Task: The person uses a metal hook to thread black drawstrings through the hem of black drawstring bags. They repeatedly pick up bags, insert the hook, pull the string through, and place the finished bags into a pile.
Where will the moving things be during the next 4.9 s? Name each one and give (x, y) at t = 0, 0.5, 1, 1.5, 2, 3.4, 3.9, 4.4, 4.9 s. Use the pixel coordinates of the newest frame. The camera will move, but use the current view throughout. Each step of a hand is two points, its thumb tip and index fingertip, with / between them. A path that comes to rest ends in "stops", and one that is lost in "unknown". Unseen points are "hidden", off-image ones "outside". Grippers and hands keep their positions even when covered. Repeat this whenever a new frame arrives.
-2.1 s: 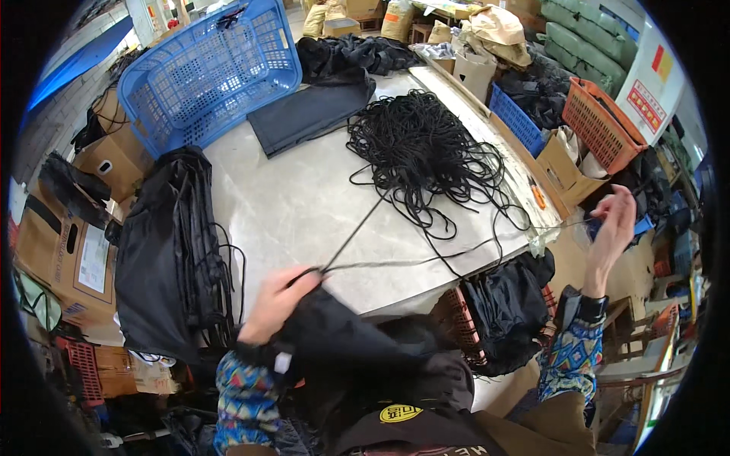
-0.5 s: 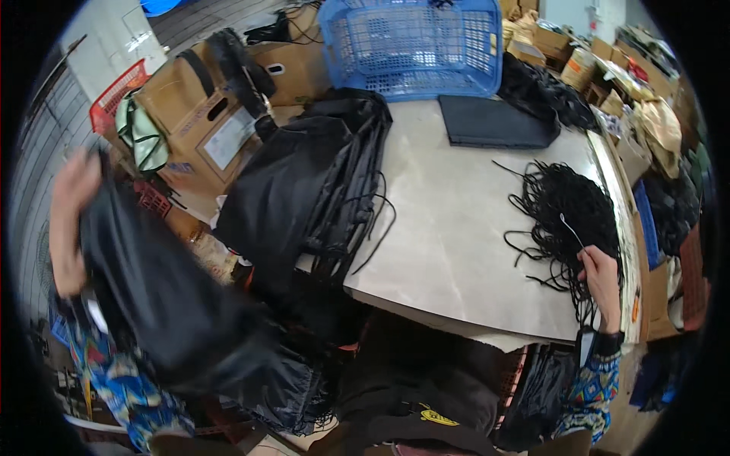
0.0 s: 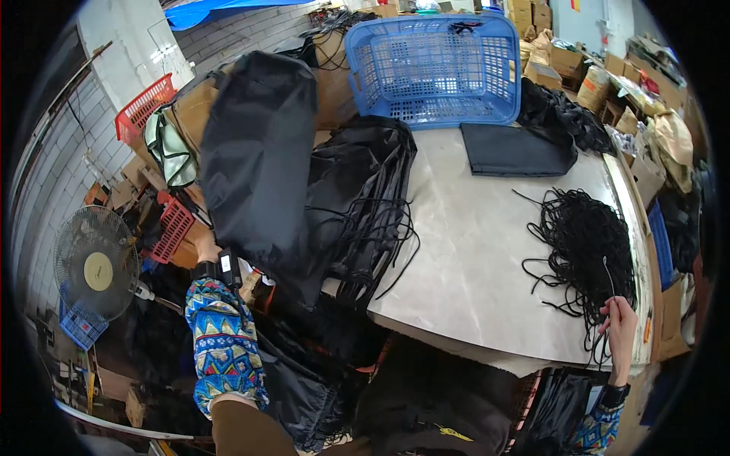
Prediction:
black drawstring bag: (260, 165) (323, 196) (343, 166) (343, 186) (317, 192) stops
metal threading hook: (609, 278) (589, 271) (613, 316) (585, 304) (595, 297) (583, 289) (584, 291) (585, 293) (598, 256)
black drawstring: hidden hidden hidden hidden hidden (508, 303) (480, 280) (504, 303) (514, 294)
left hand: (222, 240)/(209, 222) (327, 191)/(326, 168) (366, 176)/(364, 170) (338, 168)/(341, 165) (555, 276)/(557, 265) (458, 286)/(451, 295) (302, 290)/(303, 300) (446, 331)/(446, 333) (492, 301)/(495, 309)
right hand: (615, 300)/(608, 306) (596, 292)/(590, 298) (614, 336)/(612, 337) (584, 329)/(590, 326) (595, 323)/(594, 321) (585, 322)/(581, 315) (638, 310)/(633, 311) (586, 326)/(577, 331) (606, 284)/(604, 274)

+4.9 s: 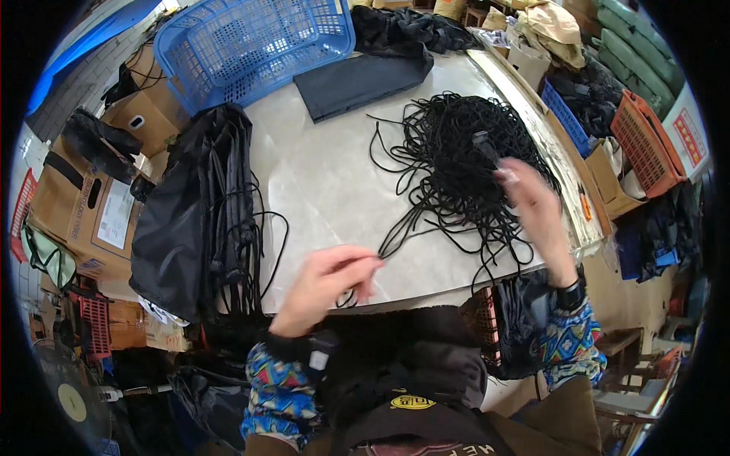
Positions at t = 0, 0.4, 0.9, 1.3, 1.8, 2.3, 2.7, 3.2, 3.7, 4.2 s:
metal threading hook: (488, 154) (430, 210) (421, 214) (414, 218) (436, 210) (498, 159) (513, 147) (499, 143) (435, 196) hidden
black drawstring: (391, 242) (418, 255) (379, 251) (413, 251) (421, 236) (379, 230) (400, 221) stops
black drawstring: hidden hidden hidden hidden hidden hidden (383, 136) (380, 122) (325, 207) (357, 235)
left hand: (368, 260)/(378, 267) (405, 276)/(409, 281) (347, 251)/(359, 250) (392, 241)/(402, 234) (406, 268)/(405, 254) (342, 229)/(336, 217) (392, 172)/(393, 160) (338, 100)/(342, 103) (395, 222)/(401, 215) (223, 216)/(227, 211)
right hand: (512, 182)/(504, 171) (446, 240)/(445, 252) (523, 200)/(515, 208) (407, 262)/(405, 269) (423, 256)/(415, 263) (491, 190)/(495, 190) (525, 176)/(531, 145) (507, 169)/(503, 162) (446, 232)/(429, 212) (519, 245)/(511, 250)

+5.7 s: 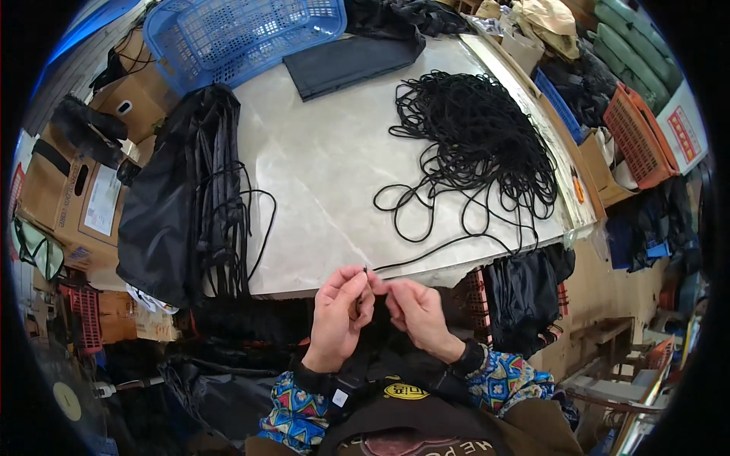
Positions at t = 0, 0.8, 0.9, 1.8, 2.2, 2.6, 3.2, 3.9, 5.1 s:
black drawstring bag: (354, 64) (354, 64) (354, 64) (354, 64) (354, 64) (354, 64) (354, 64) (354, 64) (372, 167)
metal threading hook: hidden (386, 273) (382, 280) (382, 295) (384, 306) (442, 347) (442, 289) (440, 241) (405, 239)
black drawstring: (439, 249) (430, 249) (430, 251) (423, 254) (422, 256) (385, 273) (610, 206) (430, 244) (461, 227)
left hand: (359, 272)/(368, 271) (351, 278)/(357, 268) (353, 279)/(357, 271) (358, 290)/(363, 278) (361, 291)/(370, 279) (343, 215)/(345, 210) (331, 93)/(328, 78) (344, 282)/(337, 271) (389, 251)/(389, 255)
right hand: (396, 285)/(378, 291) (408, 293)/(399, 284) (406, 301)/(395, 302) (410, 306)/(403, 321) (406, 319)/(395, 324) (451, 350)/(452, 343) (610, 220)/(607, 226) (451, 262)/(445, 247) (405, 267)/(412, 264)

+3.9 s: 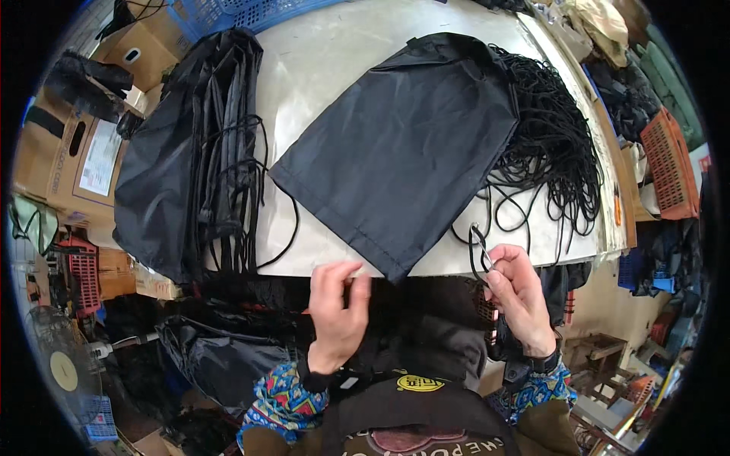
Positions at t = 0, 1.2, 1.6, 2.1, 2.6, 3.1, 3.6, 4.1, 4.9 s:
black drawstring bag: (399, 154) (415, 145) (410, 158) (410, 154) (409, 154) (389, 143) (383, 142) (447, 145) (481, 143)
metal threading hook: (481, 245) (442, 236) (437, 260) (450, 247) (441, 280) (425, 255) (437, 283) (379, 178) (622, 235)
black drawstring: (472, 251) (507, 234) (506, 235) (508, 232) (447, 280) (443, 263) (443, 287) (525, 272) (632, 240)
left hand: (366, 276)/(358, 263) (427, 254)/(424, 257) (418, 257)/(412, 257) (403, 256)/(415, 262) (413, 256)/(419, 256) (329, 221)/(343, 230) (348, 208)/(362, 232) (453, 273)/(450, 284) (383, 245)/(404, 225)
right hand: (491, 272)/(486, 253) (438, 269)/(445, 266) (433, 287)/(433, 279) (454, 272)/(447, 268) (464, 302)/(466, 291) (514, 302)/(515, 287) (488, 327)/(485, 313) (468, 279)/(454, 291) (625, 239)/(615, 228)

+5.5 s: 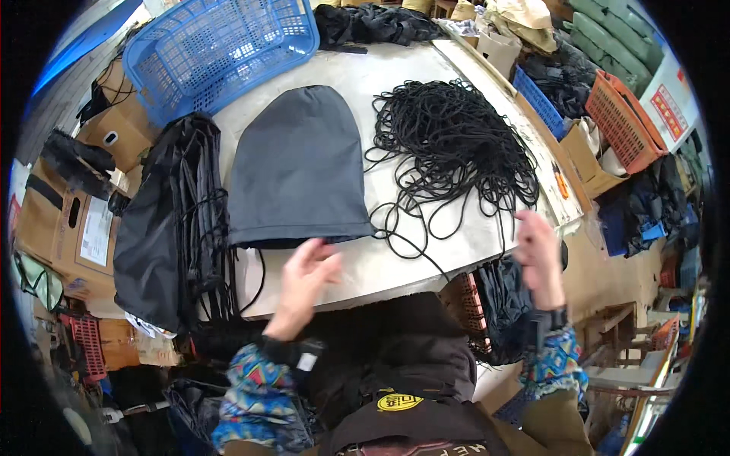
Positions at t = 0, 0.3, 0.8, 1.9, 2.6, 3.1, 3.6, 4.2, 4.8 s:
black drawstring bag: (300, 171) (310, 178) (314, 199) (301, 189) (356, 206) (358, 189) (392, 156) (432, 147) (424, 167)
metal threading hook: (445, 222) (398, 231) (372, 267) (358, 280) (337, 268) (325, 243) (376, 221) (476, 244) (690, 180)
black drawstring: (411, 243) (394, 227) (380, 276) (372, 285) (249, 242) (243, 213) (376, 232) (483, 255) (588, 283)
left hand: (324, 254)/(322, 239) (360, 238)/(368, 245) (347, 284)/(358, 287) (280, 264)/(289, 267) (377, 297)/(383, 316) (363, 268)/(371, 273) (425, 283)/(415, 289) (424, 277)/(417, 273) (381, 255)/(397, 248)
right hand: (541, 219)/(535, 215) (394, 248)/(392, 240) (380, 285)/(378, 281) (440, 297)/(435, 285) (426, 315)/(423, 316) (413, 304)/(406, 311) (425, 190)/(428, 139) (470, 263)/(461, 256) unknown

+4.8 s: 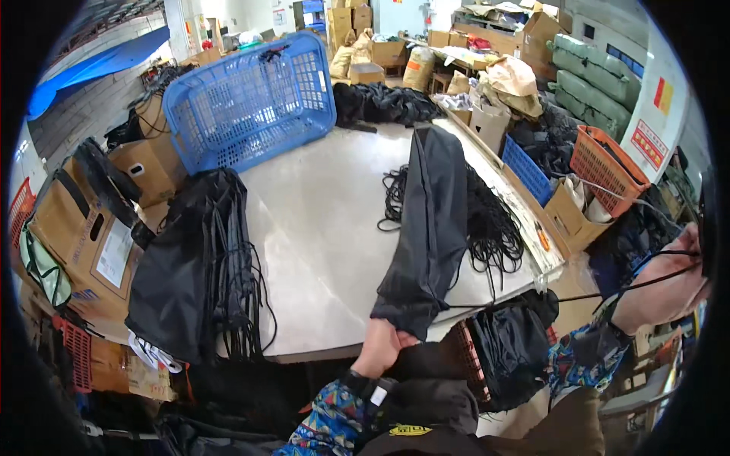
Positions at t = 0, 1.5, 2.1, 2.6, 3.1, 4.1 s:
black drawstring bag: (428, 234) (398, 242) (402, 237) (372, 236) stops
metal threading hook: (633, 202) (541, 230) (444, 294) (408, 283) (369, 326) (498, 281)
black drawstring: (559, 300) (301, 297) (337, 293) (292, 283) (273, 256) (273, 256)
left hand: (391, 307)/(405, 302) (271, 329)/(268, 334) (338, 278)/(337, 274) (294, 291)/(288, 285) (380, 328)/(390, 324) (367, 295)/(362, 294)

